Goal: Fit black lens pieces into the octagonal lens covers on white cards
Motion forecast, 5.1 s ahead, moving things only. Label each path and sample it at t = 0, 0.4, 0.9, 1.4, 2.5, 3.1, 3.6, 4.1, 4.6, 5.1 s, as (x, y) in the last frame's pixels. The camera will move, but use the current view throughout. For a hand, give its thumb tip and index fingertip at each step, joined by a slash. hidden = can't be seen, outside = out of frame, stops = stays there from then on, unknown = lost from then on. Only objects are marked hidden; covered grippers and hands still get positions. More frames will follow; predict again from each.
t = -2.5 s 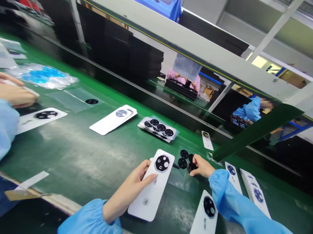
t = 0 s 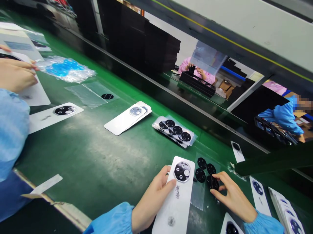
white card with octagonal lens cover: (175, 196) (175, 196) (180, 200) (184, 205) (183, 205) (180, 210) stops
black round lens piece: (213, 183) (213, 183) (211, 177) (193, 181) (192, 180) (188, 184) stops
left hand: (182, 177)/(180, 176) (183, 178)/(180, 176) (186, 182)/(183, 172) (187, 186)/(187, 175) (186, 186)/(187, 174) (184, 180)/(184, 171) (183, 179)/(186, 178) (183, 178)/(186, 182) (186, 183)/(188, 177) (183, 183)/(187, 174)
right hand: (213, 188)/(211, 177) (214, 189)/(211, 179) (213, 186)/(210, 169) (196, 189)/(192, 174) (195, 189)/(191, 172) (194, 194)/(187, 179) (192, 193)/(185, 175) (196, 188)/(190, 177) stops

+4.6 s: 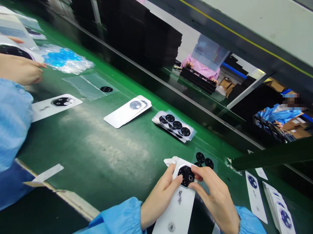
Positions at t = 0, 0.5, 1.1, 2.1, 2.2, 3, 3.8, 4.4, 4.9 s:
white card with octagonal lens cover: (177, 200) (176, 199) (181, 202) (188, 215) (187, 221) outside (197, 227) (225, 137) (230, 143)
black round lens piece: (186, 176) (186, 175) (191, 178) (198, 191) (195, 197) (196, 204) (207, 194) (226, 127) (229, 136)
left hand: (184, 175)/(186, 169) (182, 175)/(185, 167) (193, 184)/(188, 175) (195, 187)/(192, 180) (193, 172)/(185, 178) (192, 168)/(186, 174) (197, 183)/(191, 171) (191, 168)/(191, 163) outside
right hand: (193, 180)/(190, 169) (194, 180)/(190, 169) (196, 173)/(192, 177) (194, 172)/(198, 184) (192, 174)/(196, 186) (186, 194)/(189, 181) (200, 168)/(197, 173) (220, 135)/(218, 135) (228, 160)/(228, 160)

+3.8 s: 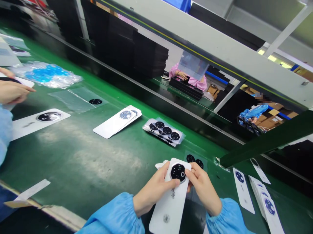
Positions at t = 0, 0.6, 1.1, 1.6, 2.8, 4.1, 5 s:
white card with octagonal lens cover: (171, 196) (204, 135) (208, 141) stops
black round lens piece: (178, 173) (205, 127) (207, 136) stops
white card with octagonal lens cover: (206, 229) (206, 229) (206, 229) outside (169, 202) (167, 198) (166, 197)
left hand: (184, 180)/(180, 171) (179, 168)/(180, 164) outside outside (176, 190)/(174, 174) (174, 186)/(172, 172) (174, 186)/(171, 171)
right hand: (186, 166)/(185, 172) (206, 136)/(205, 137) (215, 159)/(215, 158) (221, 202)/(226, 213) (191, 179)/(193, 167) (190, 178)/(188, 165) (192, 177)/(189, 166)

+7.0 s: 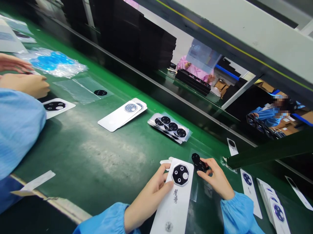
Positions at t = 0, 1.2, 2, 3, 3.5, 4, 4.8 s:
white card with octagonal lens cover: (173, 199) (177, 203) (178, 203) (173, 204) (171, 204) (170, 206) (170, 208)
black round lens piece: (202, 167) (184, 179) (185, 179) (181, 180) (181, 180) (181, 181) (180, 183)
left hand: (180, 180)/(178, 169) (181, 180)/(181, 175) (179, 180)/(181, 176) (176, 173)/(179, 174) (173, 172)/(180, 173) (174, 173)/(178, 170) (175, 177)/(180, 166)
right hand: (199, 170)/(198, 160) (186, 188)/(183, 168) (186, 188)/(183, 171) (188, 188)/(182, 173) (187, 186)/(184, 174) (187, 186)/(183, 177) (187, 188)/(184, 181)

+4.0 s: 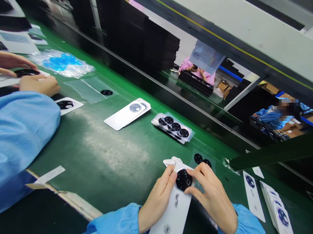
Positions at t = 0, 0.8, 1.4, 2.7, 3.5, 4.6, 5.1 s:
black round lens piece: (184, 180) (183, 182) (184, 182) (181, 177) (180, 175) (185, 175) (184, 175)
left hand: (178, 172)/(181, 169) (178, 176)/(183, 165) (179, 177)/(184, 172) (176, 172)/(180, 173) (187, 180)/(183, 171) (189, 181)/(186, 165) (191, 180)/(189, 166)
right hand: (190, 185)/(186, 176) (190, 187)/(187, 180) (188, 187)/(190, 184) (189, 176)/(187, 171) (189, 172)/(186, 171) (194, 171)/(191, 175) (194, 171)/(191, 176)

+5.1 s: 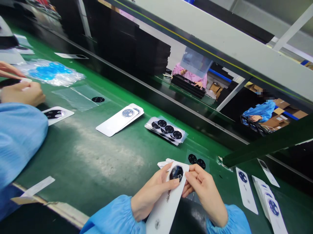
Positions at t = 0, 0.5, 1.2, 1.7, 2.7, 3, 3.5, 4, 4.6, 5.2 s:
white card with octagonal lens cover: (167, 198) (169, 194) (169, 195) (169, 194) (171, 189) stops
black round lens piece: (177, 174) (178, 171) (176, 172) (175, 171) (175, 168) stops
left hand: (183, 178)/(182, 166) (178, 174)/(174, 157) (178, 179)/(179, 166) (176, 179)/(176, 165) (175, 175)/(174, 162) (176, 175)/(175, 162) (174, 174)/(174, 161) (169, 168)/(175, 162) (169, 167)/(175, 165) (169, 168)/(175, 167)
right hand: (184, 170)/(183, 175) (181, 175)/(178, 176) (182, 174)/(178, 178) (184, 170)/(181, 171) (183, 170)/(180, 172) (180, 171)/(183, 172) (180, 171)/(182, 171) (178, 171)/(183, 169) (179, 172)/(182, 171) (182, 174)/(182, 171)

